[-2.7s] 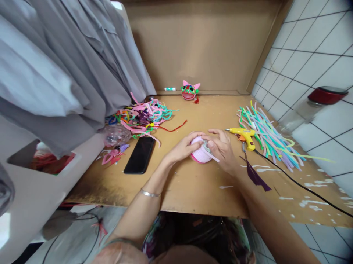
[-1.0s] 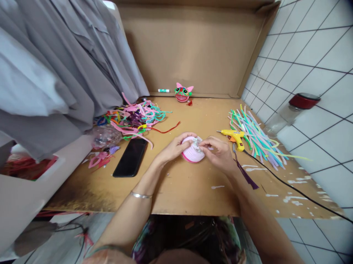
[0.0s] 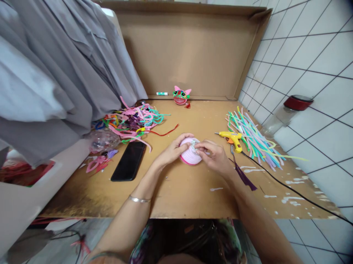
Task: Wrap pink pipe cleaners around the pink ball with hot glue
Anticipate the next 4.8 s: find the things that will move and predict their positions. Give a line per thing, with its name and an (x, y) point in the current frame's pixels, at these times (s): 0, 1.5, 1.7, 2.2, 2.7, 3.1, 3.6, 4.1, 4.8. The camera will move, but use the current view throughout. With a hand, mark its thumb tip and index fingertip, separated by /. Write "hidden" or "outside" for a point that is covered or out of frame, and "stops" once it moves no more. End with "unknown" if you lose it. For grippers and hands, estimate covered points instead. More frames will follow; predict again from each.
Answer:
left hand: (190, 144)/(193, 138) (189, 144)/(191, 140) (189, 144)/(191, 141) (189, 144)/(191, 142) (189, 142)/(193, 142) (193, 154)/(194, 141) (194, 151)/(196, 139) (199, 160)/(197, 139) (200, 163)/(197, 139)

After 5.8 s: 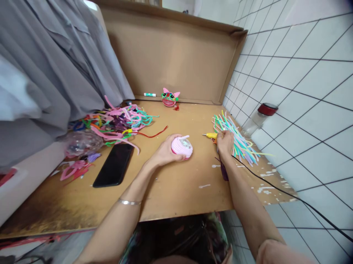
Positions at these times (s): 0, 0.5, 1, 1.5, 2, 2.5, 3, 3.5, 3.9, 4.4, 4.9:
yellow hot glue gun: (216, 136) (216, 136) (214, 127) (206, 131) (203, 132) stops
left hand: (184, 157)/(181, 137) (183, 158)/(181, 137) (183, 157)/(180, 137) (183, 157)/(181, 137) (182, 158)/(181, 138) (182, 153)/(181, 139) (181, 150)/(182, 140) stops
right hand: (220, 134)/(220, 133) (214, 139)/(223, 137) (212, 133)/(222, 128) (205, 138)/(215, 122) (203, 138)/(210, 124) stops

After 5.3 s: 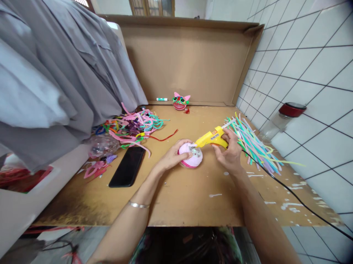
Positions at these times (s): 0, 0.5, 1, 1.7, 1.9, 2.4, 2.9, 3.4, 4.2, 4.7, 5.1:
yellow hot glue gun: (212, 138) (212, 138) (212, 138) (212, 137) (213, 137) (224, 133) (230, 138) (228, 143) stops

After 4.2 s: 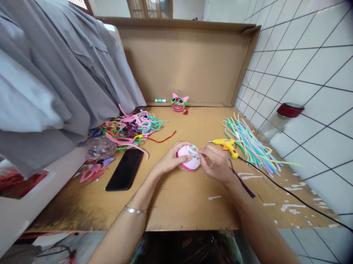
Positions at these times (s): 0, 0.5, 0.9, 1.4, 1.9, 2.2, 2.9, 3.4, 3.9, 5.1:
left hand: (190, 158)/(192, 146) (190, 158)/(191, 146) (191, 158)/(191, 146) (191, 158)/(192, 147) (191, 158)/(192, 146) (190, 155)/(192, 146) (188, 151)/(191, 146) stops
right hand: (201, 155)/(197, 157) (201, 158)/(194, 157) (200, 160)/(195, 159) (198, 161)/(194, 161) stops

